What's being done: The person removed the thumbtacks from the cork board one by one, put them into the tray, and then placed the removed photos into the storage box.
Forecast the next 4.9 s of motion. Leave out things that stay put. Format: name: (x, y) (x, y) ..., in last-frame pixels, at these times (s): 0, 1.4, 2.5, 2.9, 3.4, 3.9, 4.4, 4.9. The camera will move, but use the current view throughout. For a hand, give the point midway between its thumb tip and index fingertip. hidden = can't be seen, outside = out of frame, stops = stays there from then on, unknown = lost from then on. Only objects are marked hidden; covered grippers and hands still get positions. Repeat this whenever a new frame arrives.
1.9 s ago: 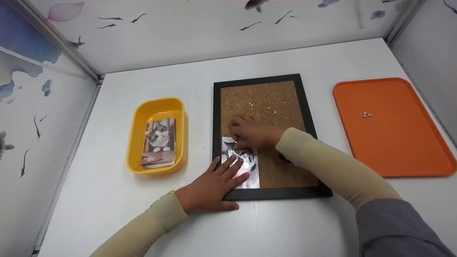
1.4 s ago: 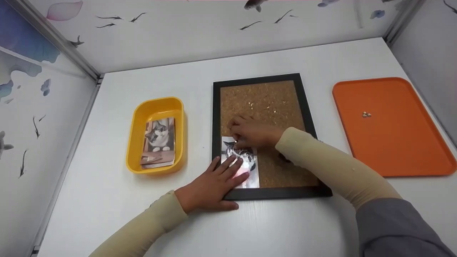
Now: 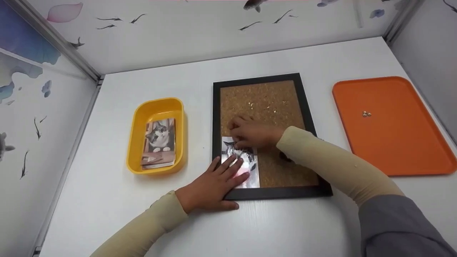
metal thumbtack: (236, 141) (253, 134) (317, 117) (342, 114) (365, 113) (371, 119) (370, 123) (371, 123)
right hand: (239, 146) (257, 135) (321, 119) (345, 117) (368, 118) (374, 122) (372, 125) (371, 126)

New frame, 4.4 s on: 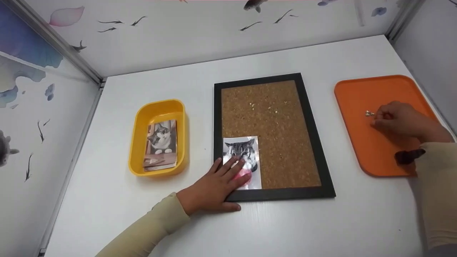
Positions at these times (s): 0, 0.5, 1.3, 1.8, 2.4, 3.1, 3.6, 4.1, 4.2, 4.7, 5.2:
right hand: (375, 125) (374, 126) (362, 121) (331, 121) (293, 125) (259, 135) (256, 139) (257, 139) (256, 139) (261, 141) (258, 150)

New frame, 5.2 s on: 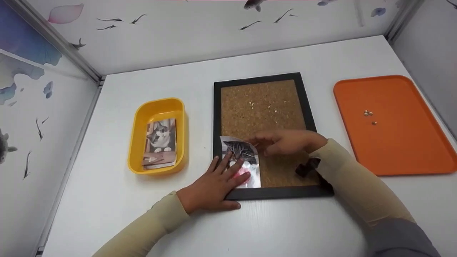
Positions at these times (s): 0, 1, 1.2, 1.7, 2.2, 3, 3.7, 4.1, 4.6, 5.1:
tabby cat photo with pink ball: (240, 162) (240, 161) (239, 161) (239, 161) (239, 160) (239, 160) (239, 159) (241, 158) (238, 148) (228, 144)
right hand: (257, 149) (248, 147) (247, 149) (249, 151) (248, 149) (248, 147) (248, 147) (251, 146) (249, 136) (239, 131)

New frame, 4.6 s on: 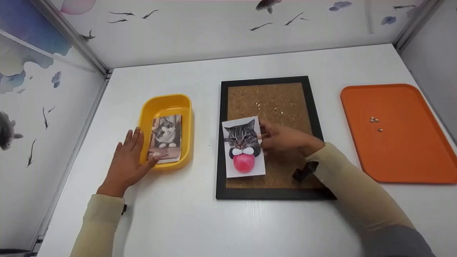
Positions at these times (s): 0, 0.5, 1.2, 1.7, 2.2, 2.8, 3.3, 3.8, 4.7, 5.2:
tabby cat photo with pink ball: (243, 148) (233, 142) (211, 134) (194, 132) (180, 129) (169, 123) (166, 120) (163, 117) (163, 121) (162, 127)
right hand: (255, 136) (245, 130) (224, 122) (207, 120) (194, 118) (179, 113) (179, 110) (177, 111) (177, 115) (173, 120)

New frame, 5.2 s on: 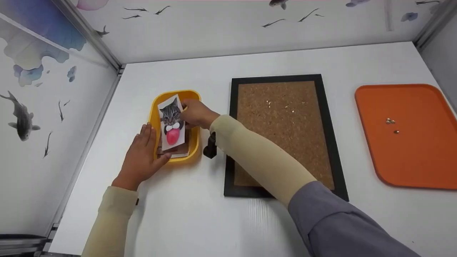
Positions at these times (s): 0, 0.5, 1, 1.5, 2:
tabby cat photo with pink ball: (172, 123) (173, 128) (170, 132) (168, 132) (171, 134)
right hand: (183, 116) (184, 121) (183, 125) (180, 127) (183, 133)

